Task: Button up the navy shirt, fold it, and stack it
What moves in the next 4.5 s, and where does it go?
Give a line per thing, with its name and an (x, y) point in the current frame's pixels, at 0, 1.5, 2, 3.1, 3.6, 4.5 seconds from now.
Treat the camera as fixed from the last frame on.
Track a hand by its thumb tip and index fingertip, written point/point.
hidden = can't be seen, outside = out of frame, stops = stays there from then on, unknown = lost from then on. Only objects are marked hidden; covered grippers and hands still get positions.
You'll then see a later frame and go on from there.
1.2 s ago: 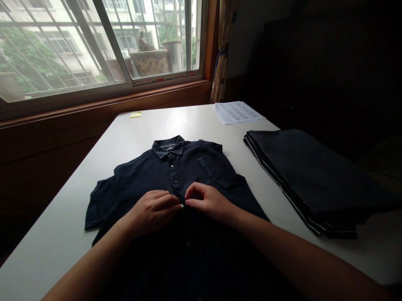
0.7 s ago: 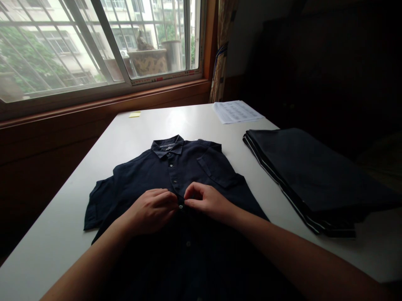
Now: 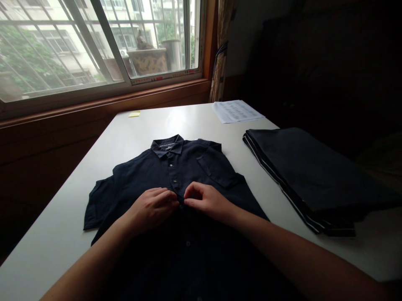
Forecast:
left hand: (175, 206)/(177, 207) (176, 208)/(181, 207) (176, 207)/(178, 209) (176, 213)/(180, 214) (174, 211)/(181, 210) (175, 214)/(179, 216)

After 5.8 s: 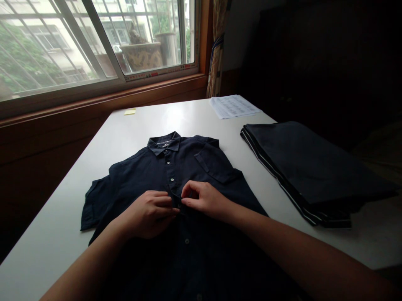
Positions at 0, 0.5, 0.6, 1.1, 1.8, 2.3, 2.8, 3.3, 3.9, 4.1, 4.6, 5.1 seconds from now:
left hand: (173, 215)/(180, 216) (171, 206)/(176, 202) (173, 206)/(178, 196) (173, 208)/(181, 207) (172, 210)/(183, 208) (166, 192)/(174, 184) (165, 191)/(173, 180) (167, 192)/(174, 181) (163, 186)/(163, 183) (155, 182)/(155, 179) (150, 179)/(149, 168) (153, 174)/(150, 165)
right hand: (184, 202)/(183, 200) (184, 202)/(184, 200) (184, 201)/(184, 200) (183, 205)/(183, 206) (183, 195)/(189, 204) (182, 197)/(188, 205) (182, 197)/(188, 205) (182, 198)/(188, 205) (183, 195)/(187, 202) (190, 185)/(189, 188) (195, 178)/(194, 169) (191, 174)/(191, 163)

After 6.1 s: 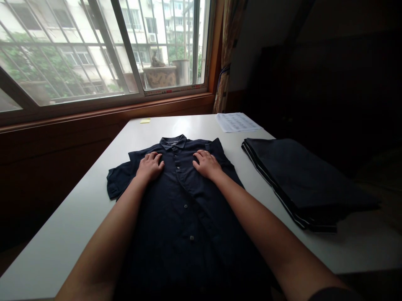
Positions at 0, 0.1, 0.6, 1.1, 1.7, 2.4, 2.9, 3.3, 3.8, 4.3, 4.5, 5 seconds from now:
left hand: (163, 161)/(162, 154) (164, 162)/(162, 154) (164, 162)/(161, 155) (163, 163)/(160, 155) (161, 163)/(162, 160) (162, 164)/(165, 162) (171, 163)/(175, 162) (181, 192)/(182, 193) (186, 208)/(185, 209) (184, 206)/(180, 209) stops
right hand: (194, 162)/(194, 155) (194, 162)/(194, 155) (196, 168)/(194, 160) (200, 179)/(196, 173) (195, 199)/(195, 200) (197, 203)/(187, 194) (195, 201)/(191, 202) stops

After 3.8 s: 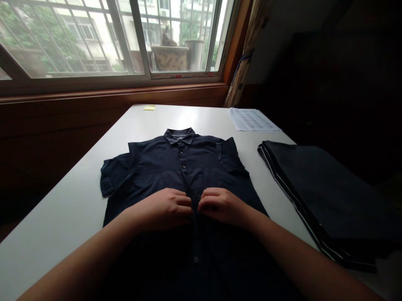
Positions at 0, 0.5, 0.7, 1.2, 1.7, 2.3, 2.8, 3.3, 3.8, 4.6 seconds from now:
right hand: (202, 210)/(200, 212) (202, 210)/(200, 212) (202, 210)/(200, 212) (200, 210)/(199, 212) (199, 213)/(199, 212) (197, 215)/(194, 214) (198, 217)/(195, 214) (198, 219)/(195, 214) (199, 218)/(196, 216) (199, 215)/(196, 213)

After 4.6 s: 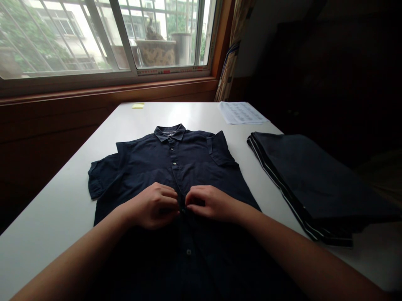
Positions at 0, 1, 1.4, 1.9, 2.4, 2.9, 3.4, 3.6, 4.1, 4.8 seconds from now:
navy short-sleeved button-up shirt: (183, 210) (182, 210) (183, 210) (182, 210) (182, 210) (182, 210) (183, 209) (182, 208) (182, 199) (181, 192)
left hand: (177, 213)/(176, 216) (176, 210)/(167, 216) (174, 197)/(176, 201) (178, 216)/(187, 216) (179, 212)/(183, 213) (158, 172)/(157, 167) (151, 163)/(152, 156) (152, 160)/(153, 153) (154, 149)/(154, 142) (157, 142)/(154, 135)
right hand: (191, 209)/(187, 207) (191, 216)/(183, 215) (193, 219)/(185, 219) (194, 191)/(204, 198) (203, 176)/(199, 172) (207, 169)/(206, 162) (205, 167)/(204, 159) (204, 166)/(203, 158) (201, 156)/(201, 149) (200, 147)/(200, 139)

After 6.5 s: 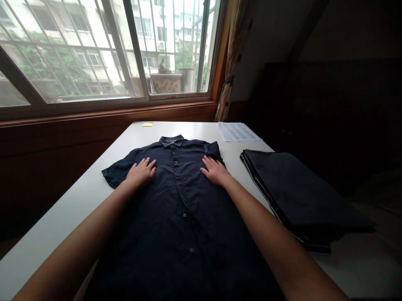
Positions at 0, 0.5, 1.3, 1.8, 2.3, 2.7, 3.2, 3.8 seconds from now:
left hand: (156, 169)/(156, 161) (179, 201)/(185, 200) (181, 211)/(188, 207) (182, 212)/(189, 208) (183, 217)/(187, 217) (182, 218)/(183, 217) (183, 217)/(180, 218) (183, 214)/(177, 218)
right hand: (201, 169)/(203, 159) (203, 173)/(203, 164) (194, 203)/(196, 209) (195, 209)/(194, 212) (195, 212)/(194, 209) (192, 209)/(191, 214) (191, 213)/(191, 214) (189, 211)/(189, 214)

